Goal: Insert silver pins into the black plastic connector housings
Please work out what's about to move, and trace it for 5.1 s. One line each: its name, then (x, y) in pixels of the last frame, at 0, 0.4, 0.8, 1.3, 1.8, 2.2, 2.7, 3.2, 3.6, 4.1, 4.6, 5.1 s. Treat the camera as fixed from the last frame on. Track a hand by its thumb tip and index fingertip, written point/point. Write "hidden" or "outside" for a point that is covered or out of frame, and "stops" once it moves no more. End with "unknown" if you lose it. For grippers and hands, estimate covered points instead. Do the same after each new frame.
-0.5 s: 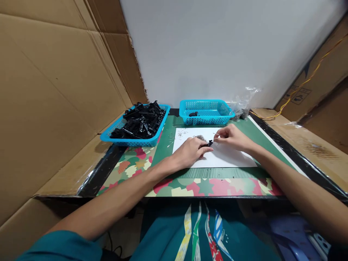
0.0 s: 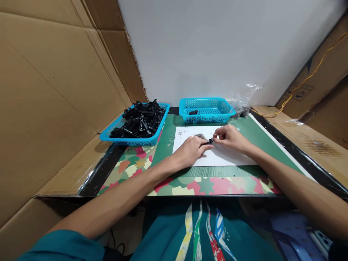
black plastic connector housing: (208, 142) (210, 141) (209, 141) (208, 142) (209, 143) (209, 142) (210, 143) (205, 132) (194, 123) (194, 127) (194, 129) (203, 123)
thin silver metal rod: hidden hidden hidden (229, 120) hidden hidden hidden (226, 121) hidden hidden hidden (215, 136)
left hand: (214, 145)/(205, 154) (216, 144)/(211, 152) (215, 145)/(210, 152) (213, 146)/(214, 146) (213, 147)/(213, 145) (213, 147)/(214, 147) (212, 146)/(214, 144) (211, 134)/(210, 129) (201, 124)/(201, 126) (201, 128)/(202, 129) (199, 132)/(202, 130) (204, 130)/(202, 124)
right hand: (216, 139)/(217, 143) (216, 140)/(219, 142) (214, 139)/(213, 142) (226, 114)/(225, 126) (213, 134)/(216, 135) (212, 137)/(215, 138) (213, 137)/(215, 139) (222, 122)/(225, 128) (211, 138)/(211, 140) (209, 140)/(208, 142) (207, 134)/(208, 137) (212, 129)/(211, 131)

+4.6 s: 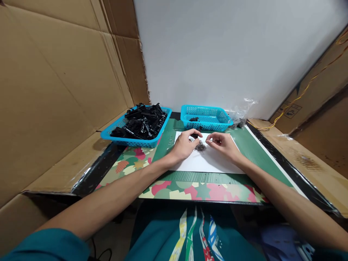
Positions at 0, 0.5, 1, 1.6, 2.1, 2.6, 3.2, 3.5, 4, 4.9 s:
black plastic connector housing: (195, 136) (205, 130) (207, 129) (210, 130) stops
thin silver metal rod: hidden (215, 144) (219, 152) (222, 153) (223, 153) stops
right hand: (207, 141)/(207, 144) (213, 136)/(212, 139) (214, 136)/(210, 140) (215, 137)/(212, 138) (215, 137)/(213, 139) (215, 137)/(212, 139) (215, 138)/(212, 141) (214, 138)/(212, 140) (214, 139)/(211, 141) (215, 140)/(211, 143)

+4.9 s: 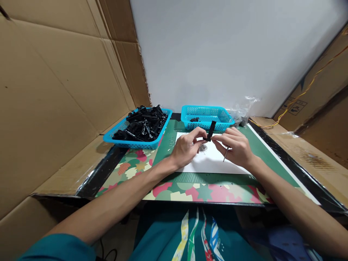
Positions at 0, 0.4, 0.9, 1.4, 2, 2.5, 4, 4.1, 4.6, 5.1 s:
black plastic connector housing: (211, 132) (210, 132) (211, 132) (211, 133) (210, 134) (211, 132) (208, 139) (208, 139) (209, 142) (210, 142)
thin silver metal rod: (226, 154) (226, 155) (225, 155) (225, 155) (224, 154) (227, 152) (227, 156) (227, 157) (226, 159) (232, 148)
left hand: (206, 141)/(205, 139) (206, 142)/(206, 139) (205, 142)/(206, 139) (205, 142)/(206, 139) (200, 142)/(205, 140) (207, 141)/(204, 138) (209, 144)/(212, 137) (209, 144)/(212, 138) (210, 145)/(210, 148) (209, 145)/(211, 139)

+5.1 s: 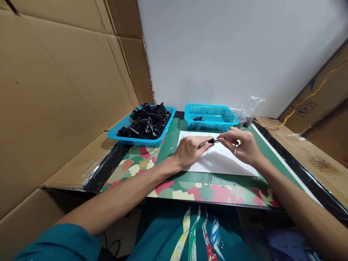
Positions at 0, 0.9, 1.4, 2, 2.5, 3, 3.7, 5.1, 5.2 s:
black plastic connector housing: (213, 141) (218, 153) (216, 154) (214, 155) (214, 156) (213, 154) (212, 137) (222, 121) (224, 121)
thin silver metal rod: (235, 149) (242, 126) (224, 140) (219, 141) (219, 142) (221, 141) hidden hidden hidden
left hand: (212, 145)/(214, 139) (216, 157)/(218, 152) (212, 158)/(215, 155) (214, 158)/(214, 156) (213, 159)/(215, 158) (213, 157)/(214, 157) (203, 138)/(206, 133) (155, 123)/(154, 124) (158, 125)/(156, 126)
right hand: (220, 138)/(218, 141) (233, 124)/(228, 141) (217, 144)/(219, 152) (213, 147)/(218, 153) (216, 150)/(220, 154) (215, 148)/(220, 152) unknown

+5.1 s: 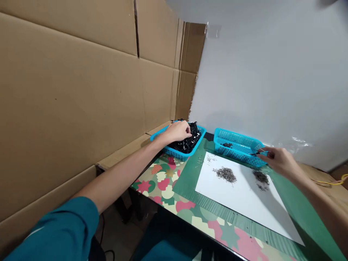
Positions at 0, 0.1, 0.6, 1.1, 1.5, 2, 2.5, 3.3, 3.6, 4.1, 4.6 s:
black plastic connector housing: hidden hidden hidden (204, 128) (233, 167) (237, 183) (235, 180) (235, 181) (233, 179) (233, 179) (241, 177)
left hand: (191, 136)/(190, 136) (192, 138)/(190, 138) (197, 136)/(194, 135) (211, 122)/(207, 123) (244, 160)/(245, 161) (256, 177)/(251, 179) (252, 175)/(248, 179) (253, 173)/(247, 177) (249, 172)/(244, 176) (249, 172)/(243, 177) (252, 193)/(256, 174)
right hand: (255, 151)/(258, 153) (255, 150)/(258, 152) (251, 184)/(253, 187) (250, 181)/(253, 183) (256, 171)/(256, 172) (255, 177)/(255, 177) (253, 175)/(252, 175) (252, 173)/(252, 175) (253, 174)/(251, 174) (252, 179)/(247, 181) (258, 168)/(261, 173)

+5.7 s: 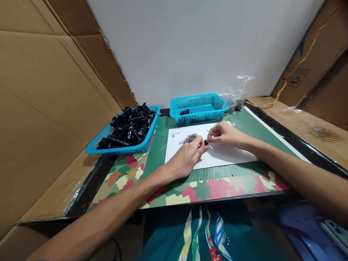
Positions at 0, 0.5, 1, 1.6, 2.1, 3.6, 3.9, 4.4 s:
black plastic connector housing: (205, 143) (205, 143) (206, 143) (205, 144) (205, 142) (204, 143) (196, 135) (189, 128)
thin silver metal rod: (210, 132) (208, 134) (208, 134) hidden hidden (209, 130) (226, 123) hidden
left hand: (209, 145)/(202, 152) (208, 145)/(201, 152) (208, 146)/(201, 152) (207, 145)/(200, 152) (207, 144)/(200, 152) (204, 144)/(200, 152) (201, 136)/(196, 143) (197, 132)/(190, 135)
right hand: (211, 141)/(211, 145) (210, 143)/(211, 144) (210, 143)/(211, 144) (211, 143)/(212, 145) (206, 138)/(214, 145) (199, 129)/(210, 144) (217, 108)/(223, 126) (217, 131)/(223, 134)

